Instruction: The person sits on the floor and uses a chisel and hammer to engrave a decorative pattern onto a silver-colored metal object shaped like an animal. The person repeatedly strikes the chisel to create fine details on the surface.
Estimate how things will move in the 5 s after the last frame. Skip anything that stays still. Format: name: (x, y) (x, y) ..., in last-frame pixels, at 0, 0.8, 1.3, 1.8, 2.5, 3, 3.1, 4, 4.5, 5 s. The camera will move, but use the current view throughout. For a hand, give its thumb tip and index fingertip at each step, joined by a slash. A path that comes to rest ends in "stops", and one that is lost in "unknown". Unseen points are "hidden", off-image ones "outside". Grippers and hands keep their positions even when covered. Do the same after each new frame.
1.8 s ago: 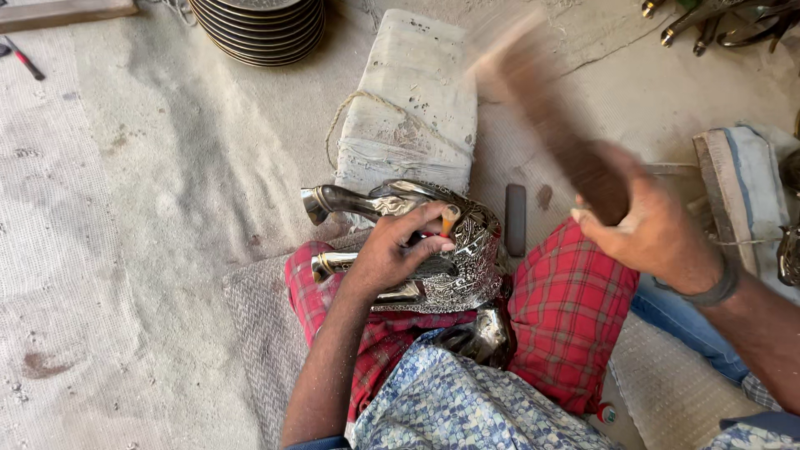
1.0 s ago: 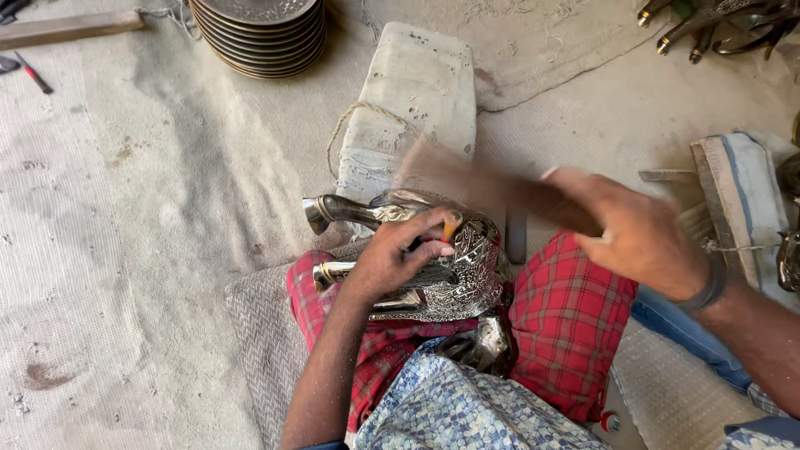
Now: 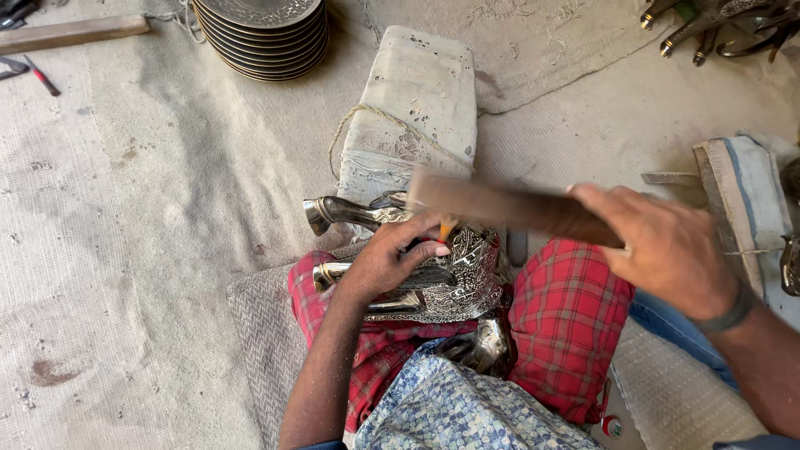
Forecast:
dark wooden striking stick: (544, 214) (516, 229) (377, 242) (405, 224) (338, 223) (409, 212) (358, 215) (496, 238) (556, 254) (537, 200)
small orange and red chisel: (445, 234) (383, 258) (389, 259) (389, 258) (389, 257) (387, 259) (387, 257) (363, 271) (440, 233) (441, 238)
left hand: (442, 252)/(447, 224) (400, 263)/(359, 249) (399, 260)/(351, 246) (403, 256)/(374, 245) (406, 258)/(376, 248) (404, 260)/(373, 245) (406, 261)/(372, 245) (379, 269)/(342, 258) (444, 254)/(441, 210) (442, 255)/(441, 220)
right hand: (577, 245)/(573, 182) (570, 264)/(531, 202) (447, 212)/(349, 206) (439, 209)/(363, 197) (458, 201)/(369, 179) (459, 212)/(386, 179) (464, 213)/(385, 163) (578, 245)/(539, 196) (579, 301)/(582, 245) (568, 240)/(564, 187)

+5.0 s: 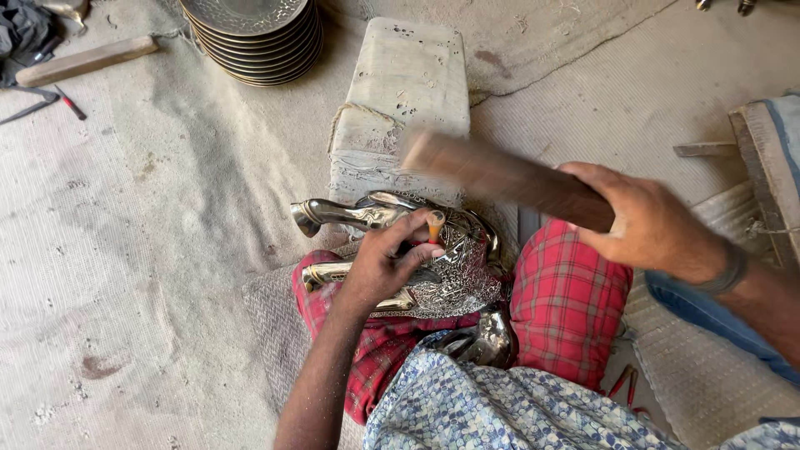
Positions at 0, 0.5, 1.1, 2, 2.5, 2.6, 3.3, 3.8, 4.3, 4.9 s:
dark wooden striking stick: (531, 188) (531, 204) (553, 193) (552, 230) (562, 165) (521, 223) (553, 211) (549, 229) (550, 202) (500, 192)
small orange and red chisel: (434, 234) (434, 235) (436, 236) (438, 246) (437, 245) (434, 251) (439, 250) (429, 245) (435, 228) (431, 231)
left hand: (436, 251)/(432, 215) (437, 254)/(434, 221) (436, 255)/(435, 221) (441, 264)/(433, 225) (439, 262)/(431, 224) (438, 263)/(433, 232) (437, 266)/(437, 236) (431, 253)/(431, 243) (439, 251)/(429, 203) (436, 250)/(429, 208)
right hand: (568, 229)/(559, 172) (571, 244)/(562, 184) (595, 250)/(590, 182) (603, 259)/(596, 203) (574, 249)/(566, 184) (573, 243)/(561, 193) (595, 265)/(588, 201) (608, 279)/(596, 214) (602, 241)/(588, 189) (560, 218)/(534, 161)

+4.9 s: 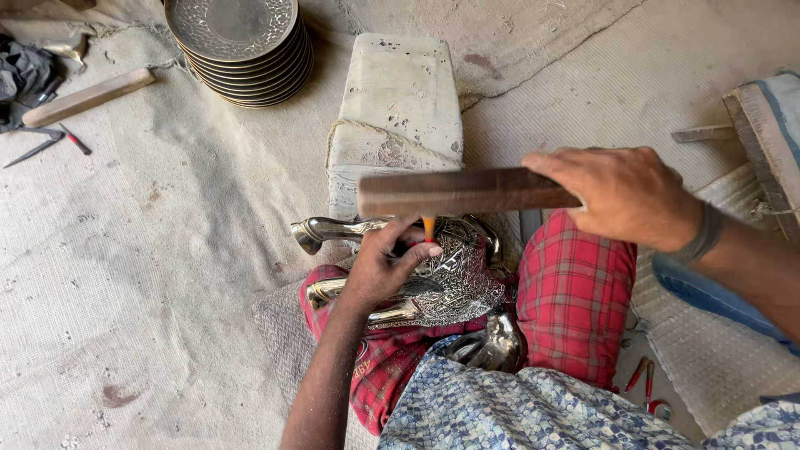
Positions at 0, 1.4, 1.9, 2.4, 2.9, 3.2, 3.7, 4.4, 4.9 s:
dark wooden striking stick: (494, 190) (516, 196) (530, 148) (540, 124) (513, 201) (541, 188) (525, 185) (441, 153) (455, 165)
small orange and red chisel: (430, 234) (432, 231) (433, 230) (435, 231) (432, 237) (410, 214) (399, 220) stops
left hand: (436, 252)/(426, 211) (437, 251)/(432, 207) (435, 253)/(433, 209) (436, 254)/(432, 210) (433, 254)/(433, 216) (422, 233)/(407, 191) (418, 237)/(383, 205) (412, 235)/(373, 203) (412, 237)/(381, 204)
right hand: (556, 210)/(524, 156) (567, 221)/(553, 173) (555, 223)/(544, 170) (560, 218)/(542, 164) (568, 212)/(552, 172) (578, 238)/(577, 180) (595, 202)/(554, 156) (521, 164)/(464, 116) (516, 163)/(451, 128)

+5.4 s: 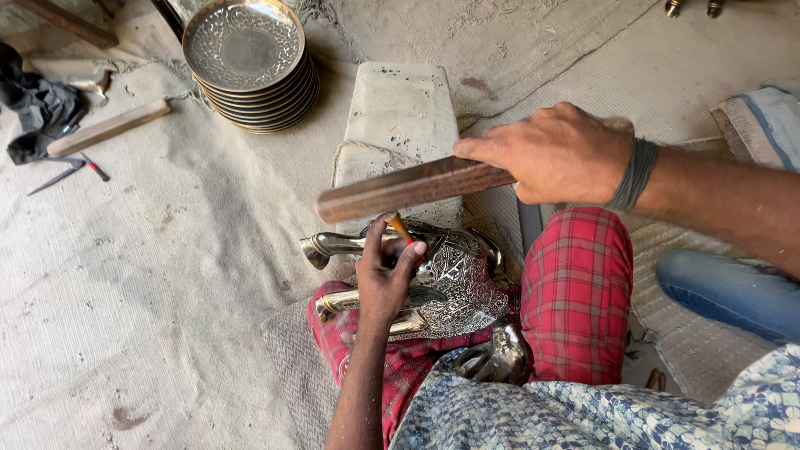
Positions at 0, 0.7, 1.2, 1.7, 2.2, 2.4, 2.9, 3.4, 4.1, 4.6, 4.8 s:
dark wooden striking stick: (456, 175) (471, 177) (445, 157) (460, 175) (450, 136) (457, 133) (499, 184) (543, 249) (485, 164) (500, 199) (516, 201)
small orange and red chisel: (404, 233) (407, 235) (405, 232) (409, 232) (412, 231) (410, 230) (408, 233) (408, 251) (416, 244) stops
left hand: (419, 246)/(391, 214) (420, 247)/(394, 215) (419, 247)/(396, 213) (419, 248)/(395, 211) (423, 249)/(400, 211) (422, 249)/(405, 210) (418, 248)/(403, 209) (423, 261)/(404, 230) (426, 260)/(408, 223) stops
right hand: (519, 168)/(451, 139) (540, 175)/(478, 142) (521, 192)/(479, 138) (529, 182)/(481, 140) (503, 184)/(467, 124) (525, 192)/(498, 135) (560, 224)/(529, 171) (608, 285)/(579, 228) (548, 205)/(515, 154) (571, 196)/(525, 157) (595, 216)/(554, 166)

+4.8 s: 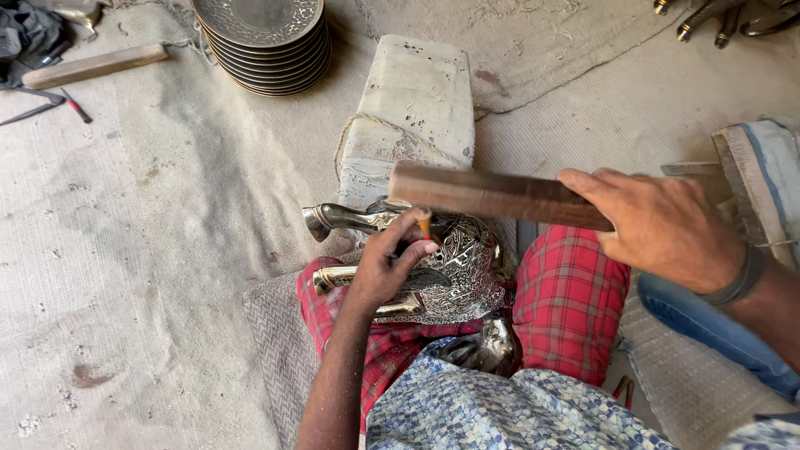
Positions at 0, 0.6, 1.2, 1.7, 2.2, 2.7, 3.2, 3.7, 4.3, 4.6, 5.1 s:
dark wooden striking stick: (525, 199) (549, 144) (525, 197) (550, 208) (524, 213) (518, 211) (537, 203) (475, 182) (482, 188) (441, 125) (480, 204)
small orange and red chisel: (426, 230) (426, 233) (429, 234) (420, 252) (423, 256) (429, 245) (403, 240) (407, 241) (402, 246) (400, 246) (404, 251)
left hand: (430, 248)/(420, 209) (438, 251)/(419, 214) (437, 251)/(425, 220) (434, 264)/(419, 234) (434, 259)/(427, 240) (435, 261)/(430, 248) (419, 251)/(394, 225) (422, 252)/(396, 223) (418, 254)/(396, 232) (417, 257)/(396, 230) (416, 256)/(405, 247)
right hand: (600, 222)/(568, 169) (568, 222)/(556, 160) (590, 217)/(560, 168) (601, 223)/(579, 182) (596, 219)/(565, 179) (584, 226)/(555, 177) (587, 230)/(568, 179) (550, 188)/(505, 146) (560, 199)/(507, 153) (508, 201)/(479, 138) (529, 179)/(480, 163)

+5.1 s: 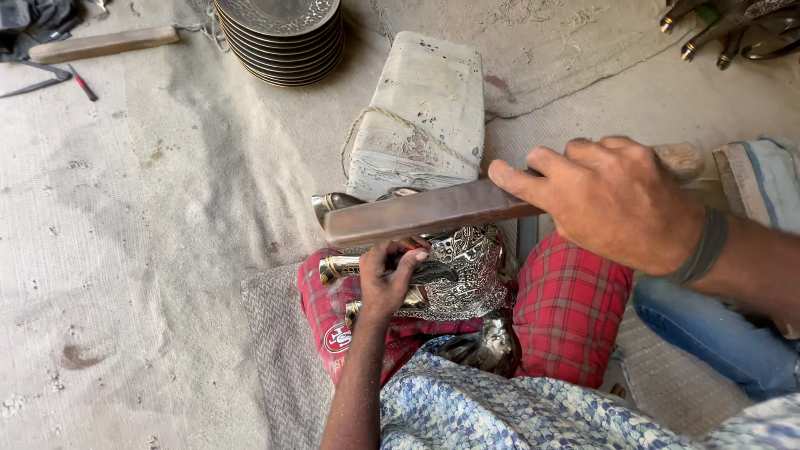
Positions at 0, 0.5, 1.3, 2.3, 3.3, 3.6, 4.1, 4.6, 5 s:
dark wooden striking stick: (494, 200) (494, 176) (528, 186) (521, 199) (527, 175) (489, 154) (486, 174) (681, 251) (745, 345)
small orange and red chisel: (410, 245) (417, 246) (423, 246) (426, 253) (413, 220) (415, 217) (417, 219) (255, 276) (294, 223)
left hand: (421, 250)/(411, 240) (431, 256)/(420, 240) (436, 257)/(420, 236) (441, 258)/(433, 246) (428, 231)/(399, 205) (430, 229)/(403, 200) (428, 231)/(406, 201) (265, 278)/(228, 265) (299, 231)/(290, 213)
right hand: (543, 179)/(498, 159) (561, 201)/(532, 149) (583, 221)/(567, 155) (595, 213)/(558, 172) (590, 209)/(576, 148) (561, 178)/(516, 113) (553, 198)/(500, 138) (643, 302)/(688, 272) (666, 372)/(697, 371)

